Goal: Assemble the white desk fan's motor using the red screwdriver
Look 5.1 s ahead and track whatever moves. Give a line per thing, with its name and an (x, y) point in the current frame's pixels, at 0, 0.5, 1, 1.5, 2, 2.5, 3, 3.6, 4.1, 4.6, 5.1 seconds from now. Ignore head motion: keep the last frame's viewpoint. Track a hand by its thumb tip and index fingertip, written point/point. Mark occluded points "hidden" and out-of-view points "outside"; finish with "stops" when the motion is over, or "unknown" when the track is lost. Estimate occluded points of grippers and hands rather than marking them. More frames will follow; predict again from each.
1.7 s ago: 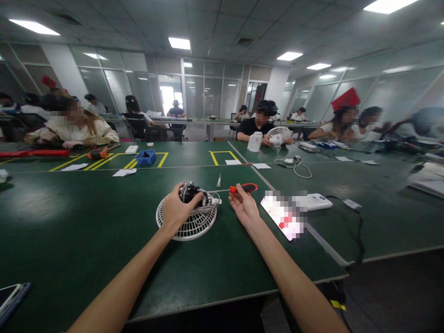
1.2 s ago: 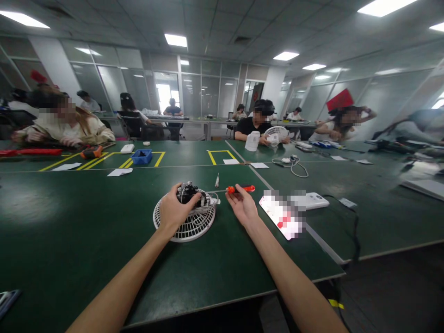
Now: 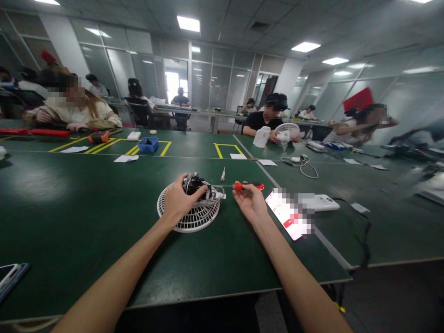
right hand: (241, 185)/(246, 182) (246, 177)/(245, 183) (245, 182)/(249, 183) (243, 181)/(247, 183) (242, 180)/(243, 184) (237, 181)/(243, 182) (238, 182)/(244, 181) (238, 181)/(243, 182) (242, 179)/(243, 182) (240, 180)/(246, 183) (242, 177)/(244, 183)

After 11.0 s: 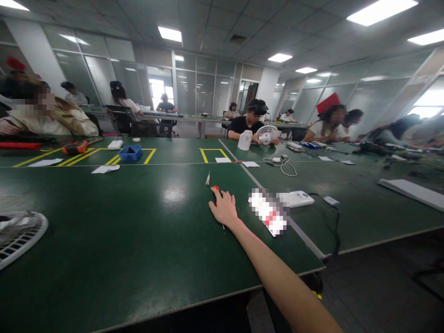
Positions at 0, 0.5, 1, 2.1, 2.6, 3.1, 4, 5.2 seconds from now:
white fan grille with black motor: (12, 233) (12, 233) (12, 233) (12, 233) (12, 233) (118, 214) (184, 203) (178, 200)
right hand: (211, 202)/(213, 189) (211, 202)/(212, 189) (212, 202)/(212, 189) (210, 203)/(206, 198) (207, 208)/(201, 210) (206, 206)/(200, 202) (206, 195)/(207, 192) (198, 201)/(196, 192)

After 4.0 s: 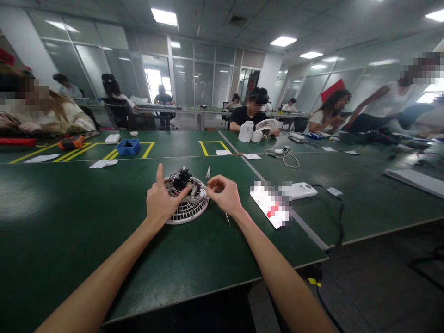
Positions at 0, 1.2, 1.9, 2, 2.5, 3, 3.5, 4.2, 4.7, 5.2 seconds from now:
red and black screwdriver: (221, 197) (221, 197) (219, 194) (219, 194) (214, 193) (221, 180) (221, 180) (225, 176) stops
left hand: (189, 186)/(159, 163) (193, 197)/(195, 195) (189, 196)/(191, 196) (188, 195)/(190, 194) (187, 191)/(187, 192) (186, 192)/(188, 189) (185, 191)/(185, 192) (185, 190)/(185, 190) stops
right hand: (206, 188)/(207, 185) (198, 195)/(196, 185) (220, 186)/(217, 178) (222, 189)/(219, 181) (213, 193)/(217, 182) (220, 174)/(222, 165) (222, 176)/(222, 171) (225, 174)/(229, 173) stops

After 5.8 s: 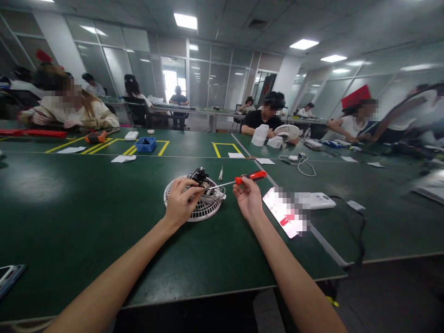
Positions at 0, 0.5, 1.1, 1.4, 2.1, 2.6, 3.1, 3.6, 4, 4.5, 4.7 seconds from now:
red and black screwdriver: (241, 179) (240, 180) (243, 181) (242, 181) (239, 182) (238, 185) (237, 184) (237, 182) (239, 182) (248, 182) (249, 185)
left hand: (201, 191)/(202, 191) (204, 194)/(205, 193) (201, 192)/(202, 191) (201, 193)/(202, 191) (199, 190)/(200, 188) (200, 192)/(201, 189) (199, 190)/(202, 187) (198, 190)/(201, 189) (201, 193)/(204, 192) (202, 192)/(202, 174) (203, 191)/(195, 169)
right hand: (241, 177)/(245, 177) (239, 180)/(243, 176) (242, 180)/(245, 177) (241, 180)/(244, 177) (236, 179)/(245, 178) (238, 176)/(240, 182) (238, 178)/(242, 181) (241, 177)/(244, 180) (240, 175)/(246, 178) (249, 174)/(252, 180) (252, 177)/(254, 182)

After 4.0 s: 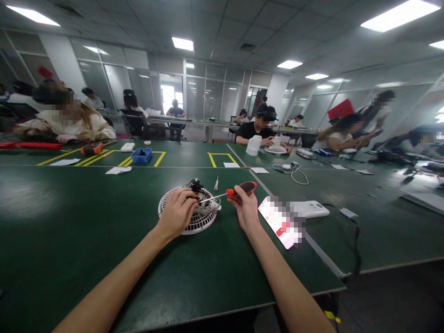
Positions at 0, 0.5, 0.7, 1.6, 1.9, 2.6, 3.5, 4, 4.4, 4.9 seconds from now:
white fan grille with black motor: (190, 207) (190, 207) (189, 208) (188, 212) (188, 213) (188, 214) (185, 212) stops
red and black screwdriver: (233, 192) (241, 192) (243, 195) (241, 196) stops
left hand: (195, 204)/(198, 203) (197, 204)/(196, 185) (197, 202)/(189, 180) (201, 193)/(190, 180) (203, 194)/(190, 182) (199, 197)/(187, 184) stops
right hand: (234, 186)/(240, 188) (242, 184)/(245, 190) (246, 187)/(248, 192) (241, 184)/(245, 194) (243, 186)/(246, 193) (239, 185)/(243, 192) (243, 184)/(243, 188) (235, 193)/(241, 193) (237, 189)/(242, 190) (235, 188)/(244, 190)

